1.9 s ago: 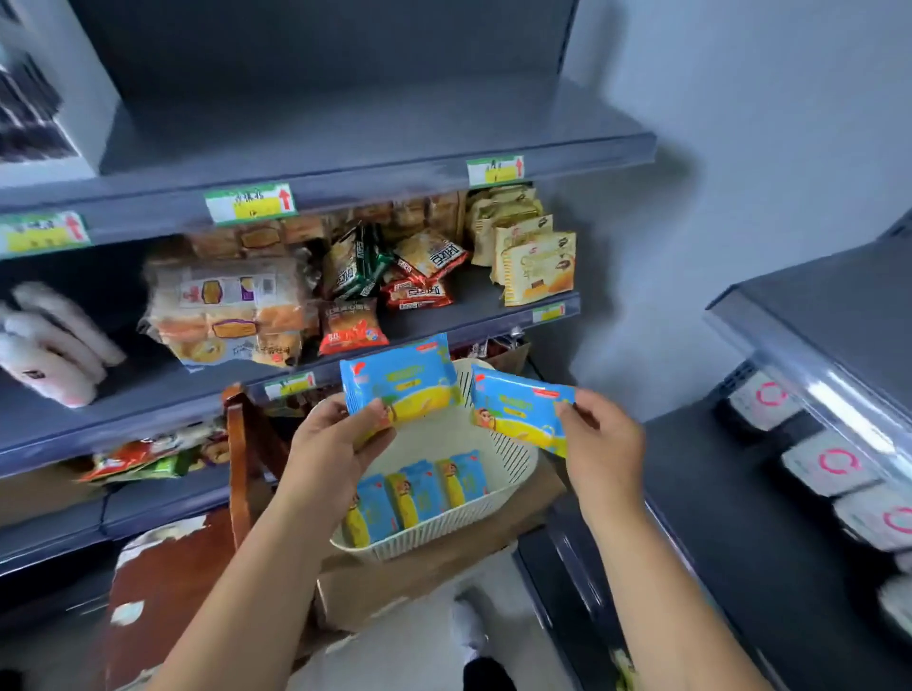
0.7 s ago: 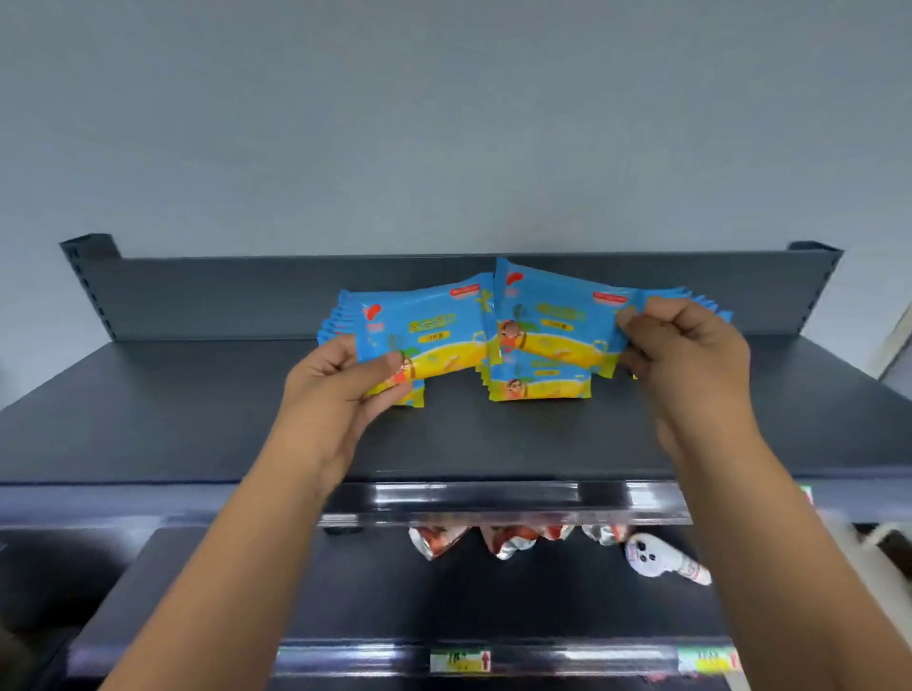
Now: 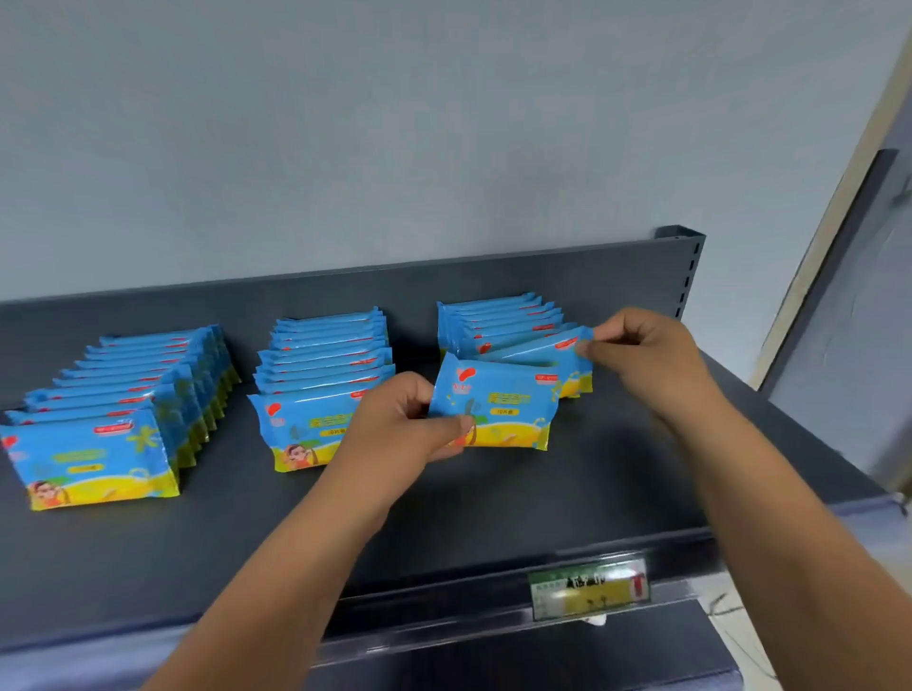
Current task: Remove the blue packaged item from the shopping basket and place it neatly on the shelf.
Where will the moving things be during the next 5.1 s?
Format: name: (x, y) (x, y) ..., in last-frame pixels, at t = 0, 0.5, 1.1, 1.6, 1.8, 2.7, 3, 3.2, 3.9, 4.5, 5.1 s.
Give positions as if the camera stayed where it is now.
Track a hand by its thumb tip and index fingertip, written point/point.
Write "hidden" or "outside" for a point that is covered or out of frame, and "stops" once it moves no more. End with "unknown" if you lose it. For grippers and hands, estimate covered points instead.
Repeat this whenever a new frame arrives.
blue and yellow wet wipes pack: (496, 405) (536, 403) (534, 384) (534, 378) (535, 356) stops
blue and yellow wet wipes pack: (544, 356) (538, 352) (528, 346) (527, 337) stops
left hand: (466, 423)/(452, 418) (501, 425)/(486, 412) (509, 402)/(487, 397) (499, 396)/(468, 381) (498, 386)/(469, 353) outside unknown
right hand: (580, 347)/(591, 347) (582, 344)/(584, 351) (559, 384)/(578, 342) (559, 382)/(587, 340) (568, 359)/(604, 325) outside unknown

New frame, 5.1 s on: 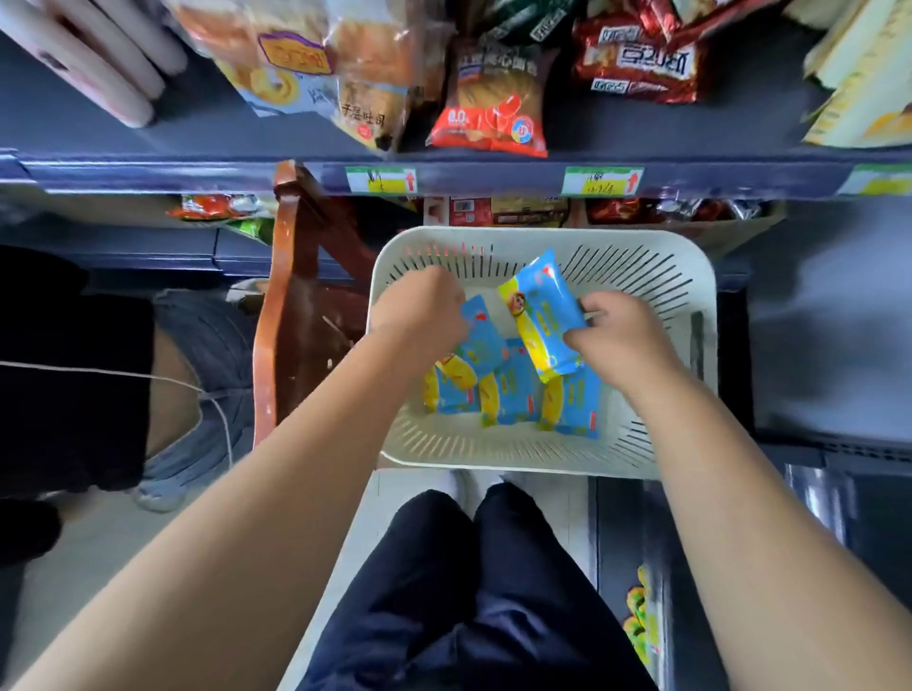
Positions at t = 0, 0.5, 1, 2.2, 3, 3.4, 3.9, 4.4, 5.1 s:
blue and yellow wet wipes pack: (467, 346) (519, 374) hidden hidden hidden hidden hidden hidden hidden
blue and yellow wet wipes pack: (544, 315) (716, 381) hidden hidden hidden hidden hidden hidden hidden
left hand: (463, 326)/(450, 314) (507, 305)/(502, 277) unknown
right hand: (568, 337)/(565, 321) (761, 408)/(762, 336) unknown

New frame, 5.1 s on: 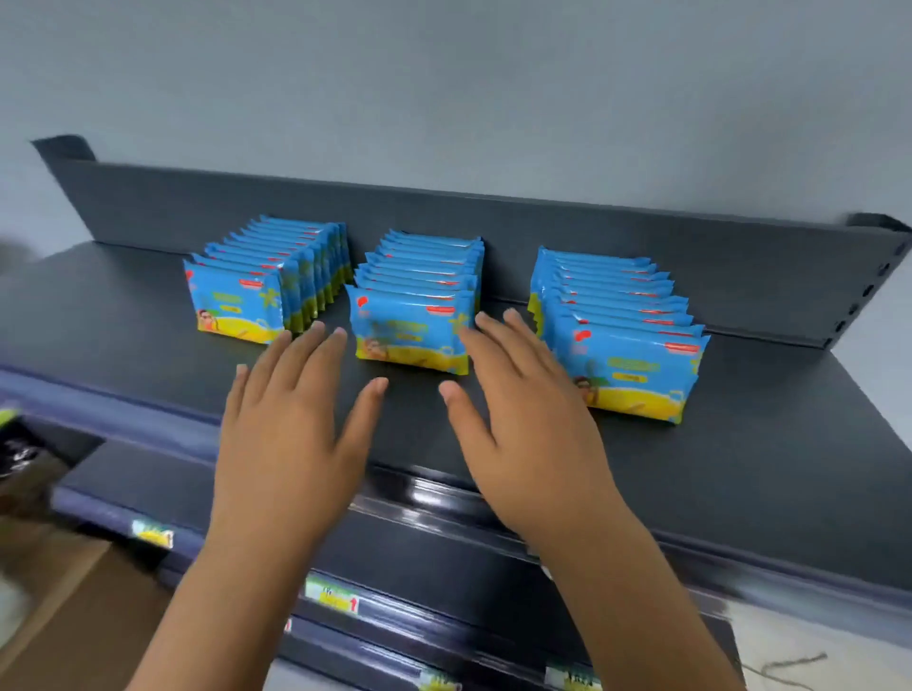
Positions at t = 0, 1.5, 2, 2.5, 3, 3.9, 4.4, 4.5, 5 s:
blue and yellow wet wipes pack: hidden outside outside outside outside outside (29, 319) (101, 308) (234, 312)
blue and yellow wet wipes pack: hidden outside outside outside outside outside (133, 293) (247, 284) (346, 291)
left hand: (372, 386)/(339, 341) outside outside outside outside outside outside (34, 318)/(43, 291) (189, 315)/(194, 293)
right hand: (451, 381)/(465, 330) outside outside outside outside outside (201, 301)/(167, 266) (290, 295)/(284, 261) (390, 299)/(379, 274)

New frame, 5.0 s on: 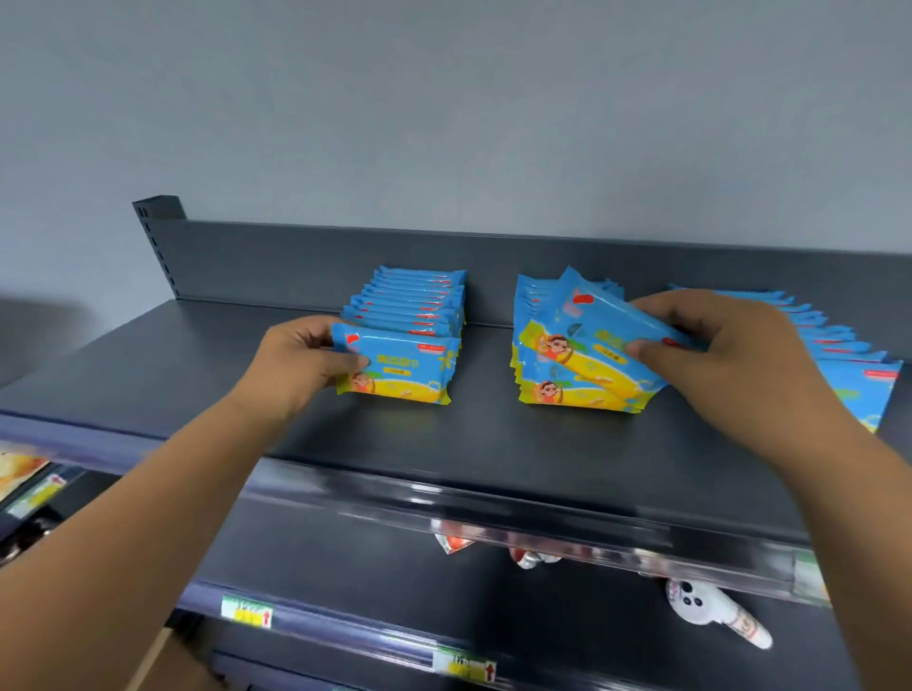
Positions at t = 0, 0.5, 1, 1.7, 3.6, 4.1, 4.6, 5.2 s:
blue and yellow wet wipes pack: (601, 339) (539, 327) (544, 337) (597, 376) hidden hidden hidden hidden
left hand: (360, 371)/(361, 348) (347, 362)/(333, 337) (364, 370)/(333, 305) (562, 373)/(560, 342) outside outside outside outside
right hand: (634, 344)/(622, 320) (564, 337)/(555, 314) (568, 347)/(557, 323) (613, 391)/(615, 345) outside unknown

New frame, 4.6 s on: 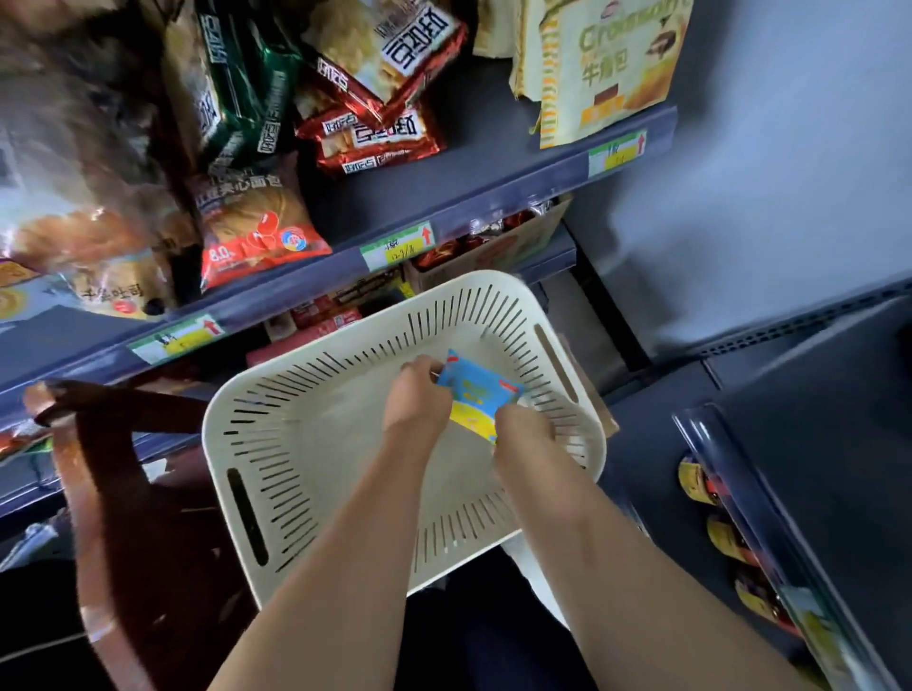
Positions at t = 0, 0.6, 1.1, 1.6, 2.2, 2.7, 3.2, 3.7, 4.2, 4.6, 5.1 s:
blue and yellow wet wipes pack: (477, 396) (497, 433) hidden hidden hidden hidden hidden hidden hidden hidden hidden
left hand: (442, 391)/(443, 374) (363, 458)/(337, 398) unknown
right hand: (497, 417)/(499, 421) (614, 505)/(647, 443) unknown

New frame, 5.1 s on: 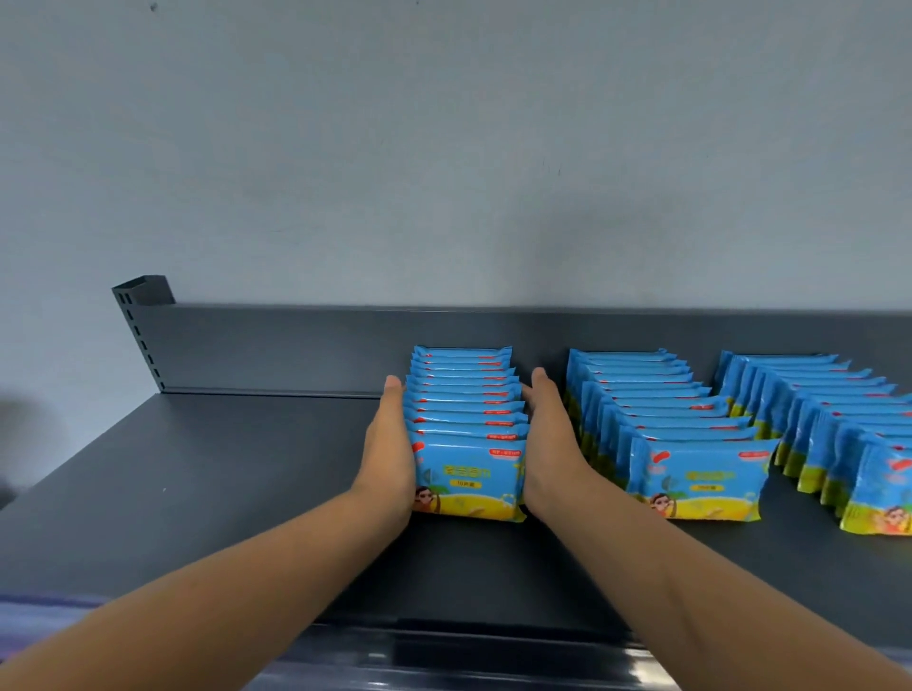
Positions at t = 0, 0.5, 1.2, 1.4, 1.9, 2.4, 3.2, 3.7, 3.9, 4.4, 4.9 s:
left hand: (396, 380)/(445, 393) (395, 377)/(443, 392) (386, 378)/(431, 389) (364, 391)/(409, 391) (367, 387)/(405, 389) (539, 411)/(517, 384) (586, 374)/(634, 383) (582, 362)/(631, 379) (574, 365)/(619, 374) (573, 373)/(617, 373) (628, 357)/(637, 367)
right hand: (535, 371)/(488, 387) (540, 366)/(492, 377) (541, 367)/(496, 376) (539, 376)/(506, 383) (542, 370)/(506, 377) (603, 370)/(600, 365) (746, 377)/(712, 391) (740, 373)/(689, 384) (743, 373)/(691, 382) (749, 374)/(702, 379) (775, 365)/(730, 362)

